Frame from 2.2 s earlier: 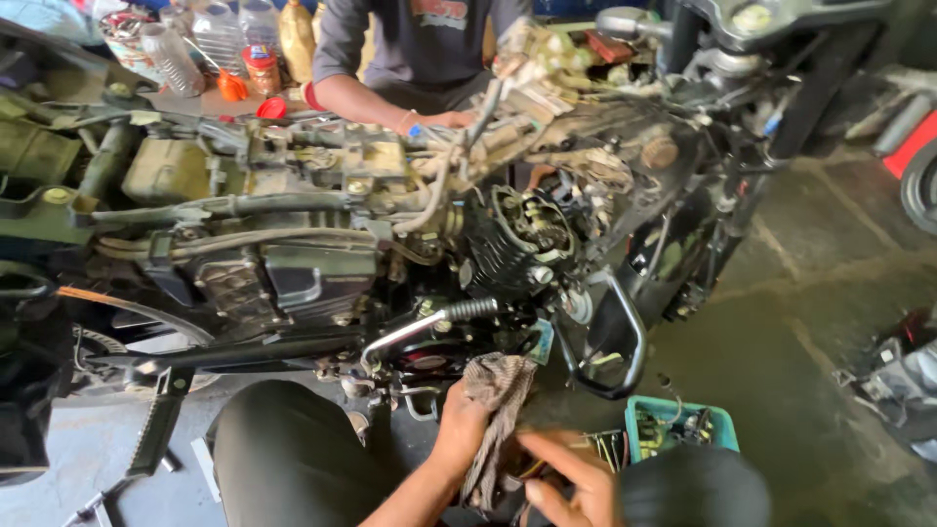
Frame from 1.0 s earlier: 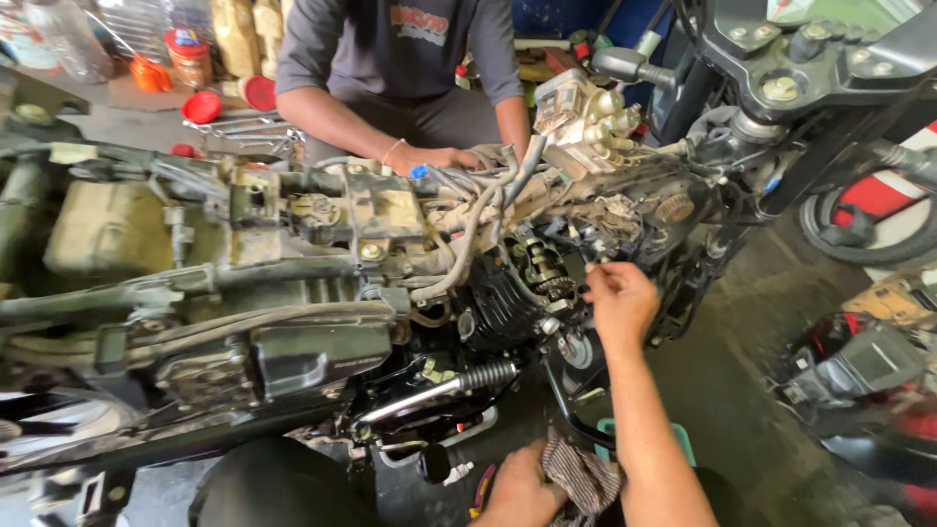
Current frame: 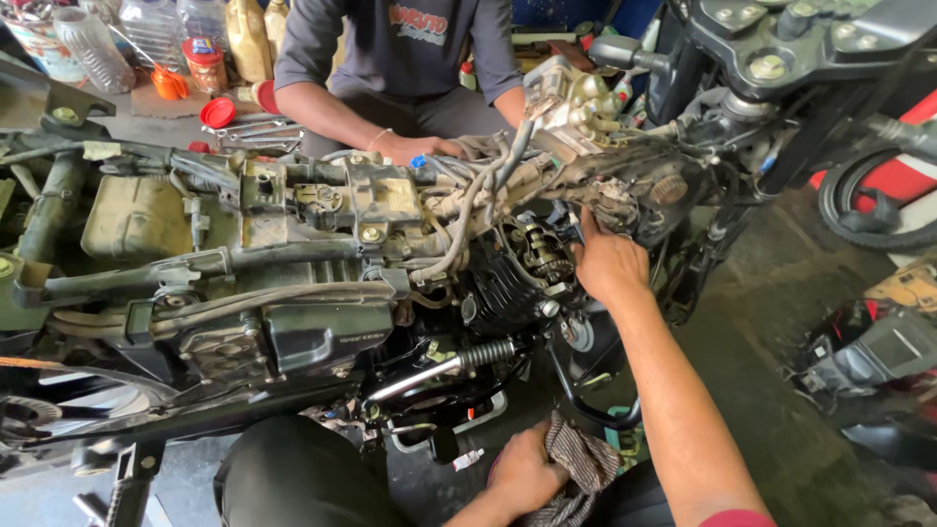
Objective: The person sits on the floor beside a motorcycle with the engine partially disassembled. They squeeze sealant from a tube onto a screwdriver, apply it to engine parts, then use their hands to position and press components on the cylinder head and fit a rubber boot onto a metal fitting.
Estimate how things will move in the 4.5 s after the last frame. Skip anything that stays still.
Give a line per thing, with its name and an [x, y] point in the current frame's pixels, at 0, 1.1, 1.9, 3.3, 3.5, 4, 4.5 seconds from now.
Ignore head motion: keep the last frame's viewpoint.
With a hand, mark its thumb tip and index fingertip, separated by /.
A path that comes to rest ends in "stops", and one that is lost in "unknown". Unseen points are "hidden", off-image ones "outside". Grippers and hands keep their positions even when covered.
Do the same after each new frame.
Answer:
grey-brown checked rag: [581, 461] [588, 484] [523, 517] outside outside outside outside
left hand: [563, 466]/[555, 427] [565, 503]/[567, 435] [517, 485]/[519, 457] outside outside outside [488, 485]/[485, 470]
right hand: [577, 244]/[588, 210] [625, 441]/[594, 409] [542, 514]/[564, 445] outside outside outside [694, 505]/[689, 507]

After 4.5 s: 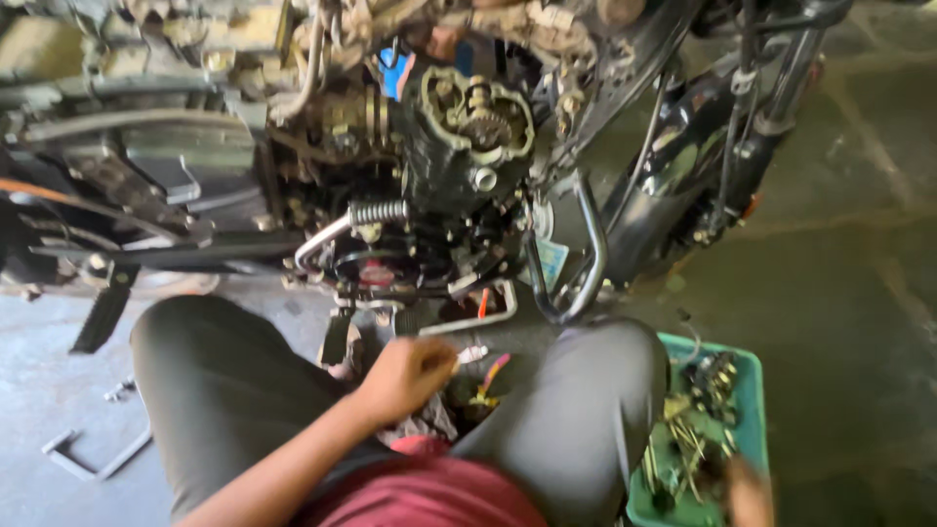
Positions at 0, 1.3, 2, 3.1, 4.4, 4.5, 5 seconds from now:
round black rubber plug: hidden [488, 263] [489, 260] [589, 159] [580, 171] [560, 166] [492, 146]
left hand: [454, 368]/[457, 355] [473, 278]/[479, 262] [475, 275]/[479, 253] [384, 227]/[360, 193] [373, 262]/[318, 205] stops
right hand: [733, 449]/[727, 450] [506, 265]/[507, 245] [509, 257]/[506, 238] [601, 165]/[612, 151] [590, 175]/[601, 160] [574, 172]/[582, 154] [508, 146]/[510, 130]

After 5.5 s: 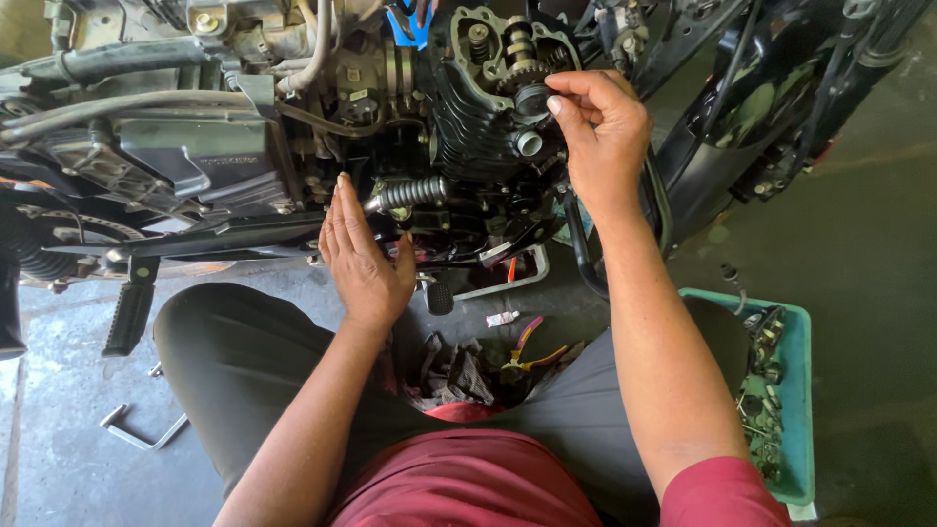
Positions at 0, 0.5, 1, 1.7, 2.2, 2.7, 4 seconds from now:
left hand: [402, 237]/[341, 184] [406, 240]/[340, 184] [429, 214]/[422, 161] [530, 104]/[523, 94] [526, 115]/[518, 109] [397, 197]/[390, 177] [389, 217]/[379, 203]
right hand: [552, 100]/[553, 80] [548, 101]/[549, 81] [562, 99]/[559, 77] [547, 107]/[552, 92] [550, 109]/[551, 98] [516, 182]/[580, 121] [485, 175]/[547, 119]

